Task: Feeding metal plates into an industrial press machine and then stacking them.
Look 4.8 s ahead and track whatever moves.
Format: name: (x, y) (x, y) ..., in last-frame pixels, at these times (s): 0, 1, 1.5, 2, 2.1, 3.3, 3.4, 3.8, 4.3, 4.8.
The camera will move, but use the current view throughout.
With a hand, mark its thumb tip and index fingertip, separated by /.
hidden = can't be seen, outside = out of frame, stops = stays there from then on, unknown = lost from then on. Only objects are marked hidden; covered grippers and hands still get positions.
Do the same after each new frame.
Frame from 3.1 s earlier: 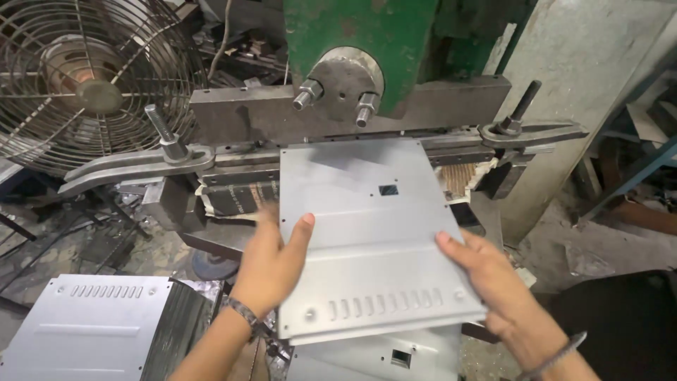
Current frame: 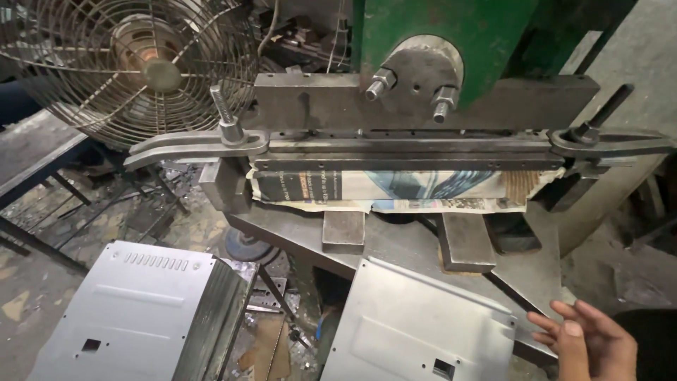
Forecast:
louvered metal plate: (127, 317) hidden hidden (293, 297) (370, 281) (421, 243) (407, 266) (310, 266) (425, 241) (431, 240)
right hand: (569, 321)/(573, 304) (532, 308)/(536, 289) (539, 307)/(537, 287) (460, 289)/(426, 283) (468, 262)/(442, 257) (495, 238)/(476, 226) (497, 268)/(473, 247) (439, 305)/(401, 288) (510, 247)/(483, 241) (517, 245)/(489, 242)

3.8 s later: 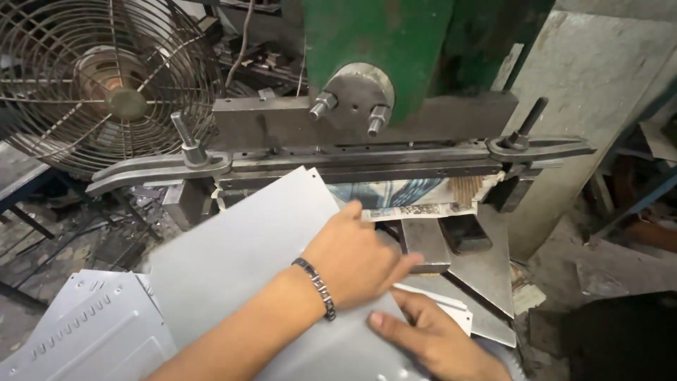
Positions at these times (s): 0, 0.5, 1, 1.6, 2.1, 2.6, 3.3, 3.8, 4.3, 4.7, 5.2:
louvered metal plate: (270, 286) (381, 255) (391, 252) (393, 250) (387, 253) (388, 351) (397, 368) stops
louvered metal plate: (90, 339) (90, 339) (90, 339) (90, 339) (90, 339) (90, 339) (90, 339) (215, 323) (316, 310) (413, 264) (410, 246)
left hand: (410, 264)/(367, 267) (302, 221)/(298, 215) (312, 212)/(319, 211) (311, 209)/(317, 207) (319, 220)/(322, 218) (323, 355)/(302, 321) (244, 312)/(231, 305) unknown
right hand: (387, 314)/(357, 301) (453, 257)/(432, 254) (458, 256)/(437, 254) (457, 253)/(438, 254) (448, 255)/(433, 254) outside/(481, 374) (491, 352)/(511, 354) (520, 333)/(539, 335) (432, 335)/(403, 317) (459, 244)/(447, 248) (454, 226)/(443, 228)

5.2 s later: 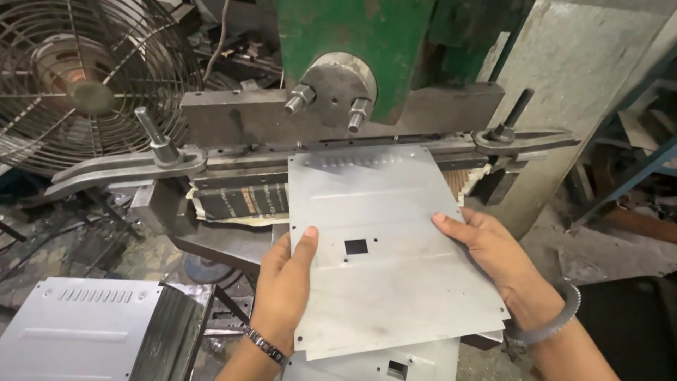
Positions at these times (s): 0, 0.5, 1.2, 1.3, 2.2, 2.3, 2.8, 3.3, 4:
louvered metal plate: (386, 246) (379, 252) (381, 248) (382, 248) (361, 271) (365, 277) (324, 281) (371, 252) (373, 251)
left hand: (310, 235)/(322, 231) (301, 234)/(314, 227) (303, 233)/(316, 231) (303, 233)/(312, 232) (271, 219)/(270, 240) (270, 195)/(269, 242) (360, 244)/(340, 208) (295, 217)/(305, 217) (298, 216)/(306, 218)
right hand: (436, 218)/(426, 220) (429, 220)/(420, 221) (428, 218)/(422, 219) (427, 219)/(424, 224) (459, 302)/(441, 276) (490, 282)/(443, 277) (394, 279)/(380, 267) (441, 244)/(419, 243) (434, 245)/(418, 246)

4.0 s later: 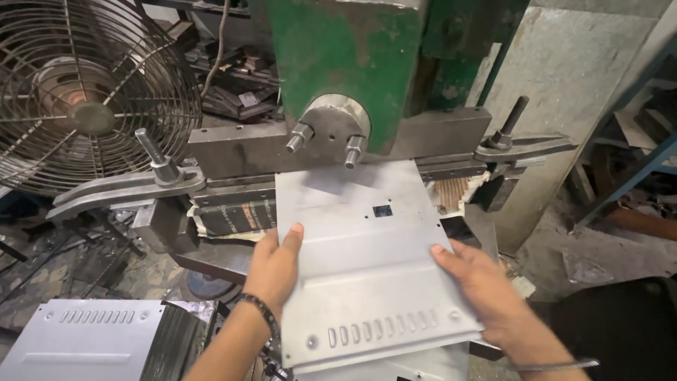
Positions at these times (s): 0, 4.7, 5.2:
louvered metal plate: (370, 259) outside outside
louvered metal plate: (83, 349) outside (361, 255)
left hand: (298, 223)/(305, 225) outside (296, 246)/(311, 249)
right hand: (434, 249)/(418, 250) (395, 345)/(380, 345) (429, 235)/(417, 241)

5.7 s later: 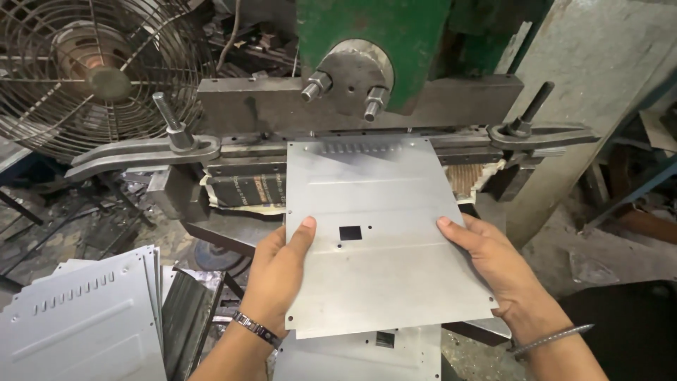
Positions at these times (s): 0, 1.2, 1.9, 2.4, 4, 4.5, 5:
louvered metal plate: (381, 233) (355, 291) (369, 239) (369, 240) (370, 335) stops
louvered metal plate: (79, 328) (79, 328) (79, 328) (79, 328) (79, 328) (164, 309) (307, 277)
left hand: (308, 220)/(324, 225) (255, 202)/(265, 246) (296, 217)/(291, 208) (293, 210)/(301, 210) (170, 317)/(154, 298) unknown
right hand: (442, 218)/(428, 222) (480, 267)/(426, 278) (437, 227)/(420, 225) (440, 225)/(425, 227) (486, 296)/(480, 284) (474, 300)/(461, 298) (395, 256)/(373, 260)

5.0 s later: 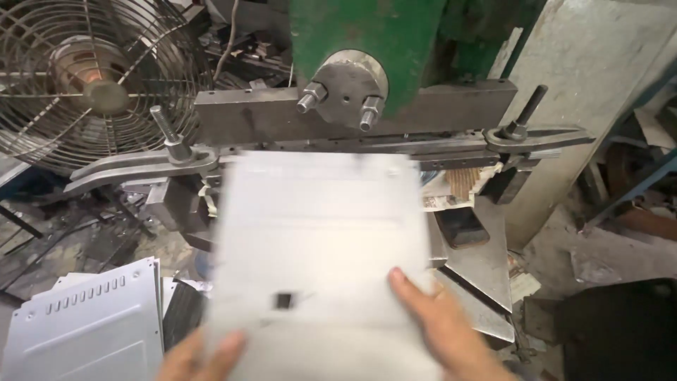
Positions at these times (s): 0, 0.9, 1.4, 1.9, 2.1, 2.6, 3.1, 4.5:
louvered metal plate: (317, 286) (393, 241) (391, 246) (370, 272) (347, 270) (294, 294) (391, 239) (386, 271)
left hand: (260, 319)/(268, 295) (311, 217)/(321, 219) (313, 222)/(325, 222) (282, 242)/(292, 265) (268, 170)/(262, 224) (394, 275)/(356, 271) (313, 208)/(325, 212) (310, 245)/(318, 241)
right hand: (401, 263)/(379, 268) (439, 210)/(428, 215) (435, 217)/(428, 222) (451, 310)/(445, 282) (501, 318)/(419, 293) (359, 325)/(348, 286) (447, 217)/(425, 232) (454, 263)/(442, 255)

